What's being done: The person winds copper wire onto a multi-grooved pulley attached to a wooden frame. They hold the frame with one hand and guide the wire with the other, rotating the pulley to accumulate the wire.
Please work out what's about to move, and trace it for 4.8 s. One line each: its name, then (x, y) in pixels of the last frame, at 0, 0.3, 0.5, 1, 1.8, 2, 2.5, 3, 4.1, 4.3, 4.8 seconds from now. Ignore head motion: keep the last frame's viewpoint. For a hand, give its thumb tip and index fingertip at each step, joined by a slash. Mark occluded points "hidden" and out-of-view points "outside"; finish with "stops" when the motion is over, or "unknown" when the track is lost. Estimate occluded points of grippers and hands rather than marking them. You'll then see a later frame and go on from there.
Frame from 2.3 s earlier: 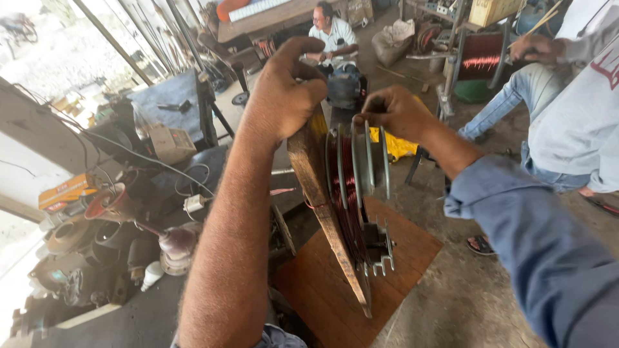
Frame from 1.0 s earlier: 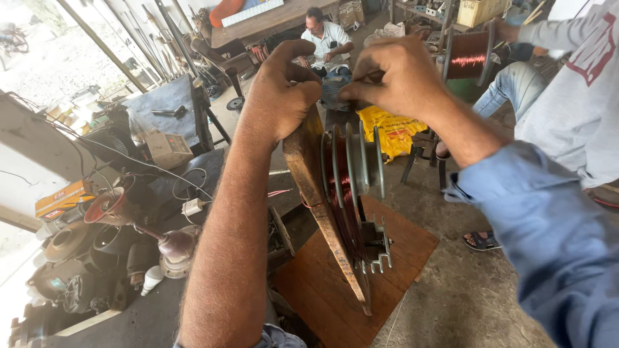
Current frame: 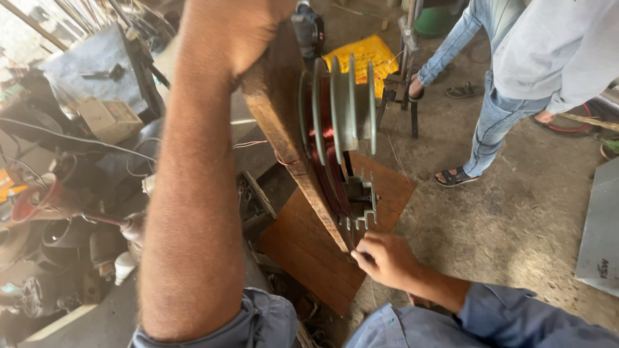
thin copper wire strand: (354, 249) (350, 216) (349, 93) (381, 165) (337, 200) (380, 46) (369, 236) (324, 216) (334, 250) (321, 202) (399, 122)
left hand: (285, 4)/(282, 12) (307, 8)/outside (323, 18)/outside (323, 16)/(309, 31) (326, 31)/outside (329, 38)/outside (294, 44)/(297, 26) (297, 38)/outside (274, 34)/outside (292, 39)/outside (298, 51)/outside
right hand: (356, 251)/(365, 254) (355, 216)/(378, 215) (351, 94)/(393, 77) (382, 168)/(384, 169) (345, 195)/(380, 198) (385, 48)/(409, 43) (367, 234)/(368, 233) (331, 205)/(357, 212) (339, 260)/(347, 262) (321, 198)/(353, 201) (388, 128)/(393, 115)

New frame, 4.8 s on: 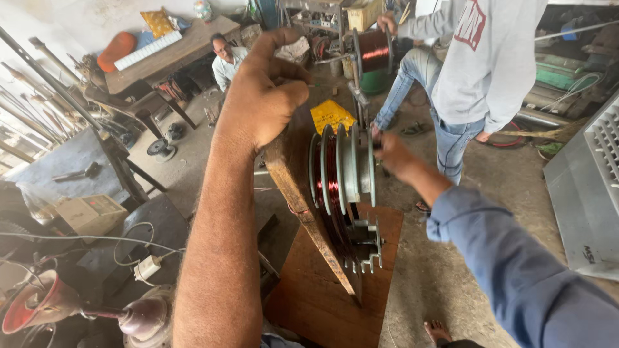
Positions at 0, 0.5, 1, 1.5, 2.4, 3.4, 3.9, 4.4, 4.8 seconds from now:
thin copper wire strand: (375, 151) (382, 254) (358, 248) (377, 132) (349, 235) (358, 280) (340, 102) (361, 266) (355, 289)
left hand: (297, 97)/(291, 36) (300, 85)/(300, 80) (304, 79)/(294, 26) (305, 88)/(295, 29) (294, 84)/(282, 32) (280, 91)/(272, 52) (291, 93)/(279, 35) (264, 96)/(269, 86) (280, 86)/(268, 40)
right hand: (368, 158)/(369, 147) (374, 254)/(369, 252) (364, 239)/(380, 245) (361, 149)/(366, 148) (355, 230)/(384, 232) (364, 282)/(369, 283) (346, 113)/(359, 109) (365, 266)/(368, 268) (359, 285)/(365, 287)

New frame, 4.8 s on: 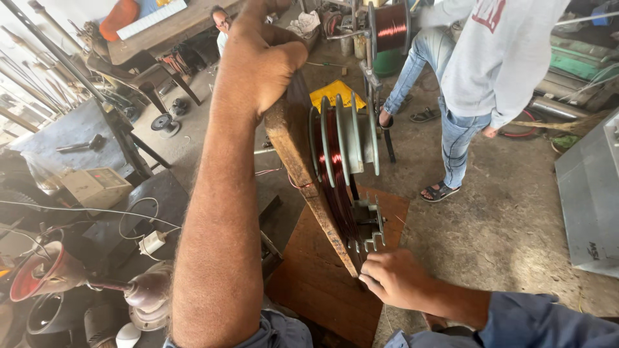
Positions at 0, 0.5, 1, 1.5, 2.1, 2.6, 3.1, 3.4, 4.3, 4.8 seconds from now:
thin copper wire strand: (361, 274) (336, 97) (380, 227) (358, 229) (378, 195) (374, 268) (360, 145) (388, 125) (384, 233) (370, 283)
left hand: (295, 56)/(284, 2) (300, 59)/(292, 12) (289, 57)/(283, 60) (302, 59)/(294, 15) (301, 63)/(298, 66) (315, 58)/(317, 39) (337, 57)/outside (322, 66)/(328, 46) (306, 80)/(308, 73) (316, 75)/(321, 61)
right hand: (365, 270)/(371, 273) (341, 88)/(357, 76) (371, 229)/(369, 228) (361, 220)/(387, 221) (377, 198)/(374, 194) (380, 272)/(387, 272) (358, 123)/(379, 110) (382, 134)/(381, 130) (368, 233)/(378, 230) (382, 297)/(388, 297)

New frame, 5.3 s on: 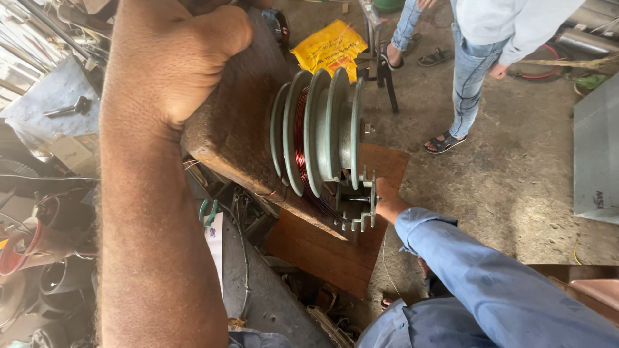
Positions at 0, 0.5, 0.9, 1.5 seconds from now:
thin copper wire strand: (375, 198) (354, 235) (343, 231) (377, 91)
left hand: (233, 34)/(222, 33) (222, 28)/(213, 27) (240, 16)/outside (263, 20)/outside
right hand: (360, 196)/(361, 196) (357, 250)/(362, 249) (356, 240)/(355, 236) (364, 105)/(370, 91)

